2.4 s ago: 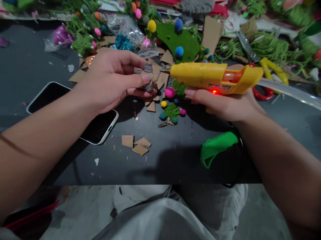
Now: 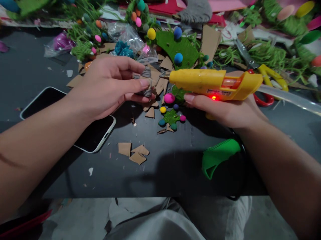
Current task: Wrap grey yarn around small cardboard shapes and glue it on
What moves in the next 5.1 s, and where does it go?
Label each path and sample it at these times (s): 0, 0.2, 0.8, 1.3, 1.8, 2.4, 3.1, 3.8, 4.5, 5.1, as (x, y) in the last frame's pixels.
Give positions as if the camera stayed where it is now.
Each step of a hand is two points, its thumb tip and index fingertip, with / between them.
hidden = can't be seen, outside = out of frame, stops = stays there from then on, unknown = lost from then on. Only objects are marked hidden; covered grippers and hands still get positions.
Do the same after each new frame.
yellow hot glue gun: (215, 83) (214, 83) (214, 84) (214, 84) (216, 91) (211, 97) (210, 97) (210, 90) (217, 91) (222, 88)
right hand: (185, 98)/(180, 88) (185, 98)/(180, 88) (184, 99)/(180, 89) (184, 99)/(181, 93) (188, 102)/(188, 106) (186, 107)/(187, 115) (184, 105)/(187, 115) (186, 97)/(191, 105) (190, 103)/(193, 109) (192, 103)/(196, 107)

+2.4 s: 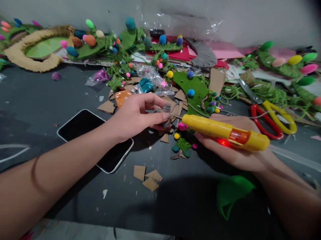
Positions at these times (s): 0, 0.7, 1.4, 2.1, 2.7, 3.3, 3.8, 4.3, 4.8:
yellow hot glue gun: (224, 132) (223, 131) (223, 126) (229, 127) (234, 125) (227, 124) (224, 126) stops
right hand: (200, 138)/(201, 145) (199, 135)/(201, 144) (201, 129)/(205, 136) (204, 134)/(206, 139) (206, 133)/(209, 137) (203, 132)/(205, 134) (202, 134)/(203, 137) (202, 134)/(206, 138) (203, 135)/(207, 138)

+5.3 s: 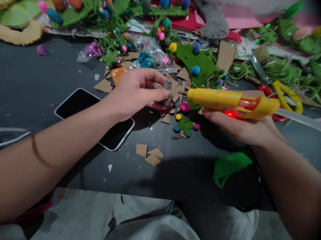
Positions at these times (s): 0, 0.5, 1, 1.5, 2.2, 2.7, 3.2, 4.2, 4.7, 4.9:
yellow hot glue gun: (232, 103) (231, 102) (228, 105) (227, 106) (226, 107) (227, 107) (227, 104) (229, 104) (228, 104) (231, 102)
right hand: (206, 113)/(207, 115) (205, 112)/(207, 115) (204, 114)/(206, 118) (204, 113)/(206, 120) (204, 117)/(209, 122) (204, 116)/(208, 122) (205, 113)/(208, 118) (205, 111)/(210, 117) stops

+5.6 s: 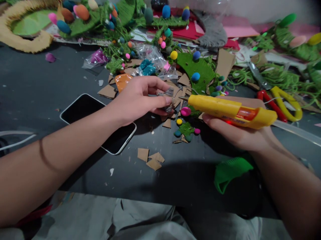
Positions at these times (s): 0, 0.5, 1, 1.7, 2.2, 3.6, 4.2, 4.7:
yellow hot glue gun: (231, 111) (229, 111) (235, 110) (226, 112) (224, 111) stops
right hand: (206, 118)/(209, 124) (206, 119)/(210, 124) (208, 118)/(209, 125) (202, 119)/(204, 124) (199, 117)/(198, 117) (204, 120)/(202, 126) stops

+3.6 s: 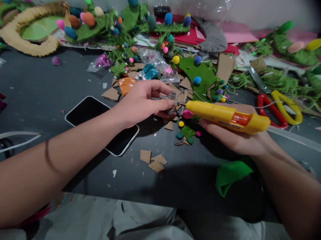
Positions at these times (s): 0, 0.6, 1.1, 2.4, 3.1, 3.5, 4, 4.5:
right hand: (205, 123)/(203, 129) (205, 122)/(205, 129) (203, 123)/(204, 128) (205, 124)/(207, 129) (205, 124)/(205, 128) (204, 124)/(205, 125) (204, 123)/(208, 127) (205, 123)/(210, 126)

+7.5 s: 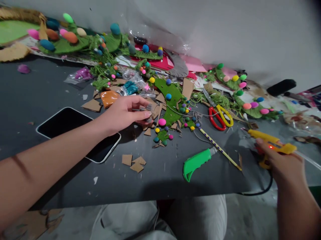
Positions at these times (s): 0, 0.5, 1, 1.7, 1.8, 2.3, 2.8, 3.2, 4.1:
yellow hot glue gun: (271, 144) (258, 139) (227, 127) stops
cardboard shape wrapped in grey yarn: (148, 113) (149, 113) (150, 110) (143, 100) (143, 100) (148, 108) (149, 107) (147, 108) (153, 119)
loose grey yarn strand: (183, 115) (183, 115) (183, 115) (163, 110) (173, 106) (163, 115) (156, 113) (153, 116) (159, 113)
left hand: (152, 113)/(150, 107) (153, 113)/(151, 107) (151, 112)/(149, 104) (147, 100)/(144, 95) (147, 101)/(143, 95) (152, 108)/(148, 101) (151, 106)/(147, 100) (151, 109)/(147, 103) (156, 121)/(157, 115)

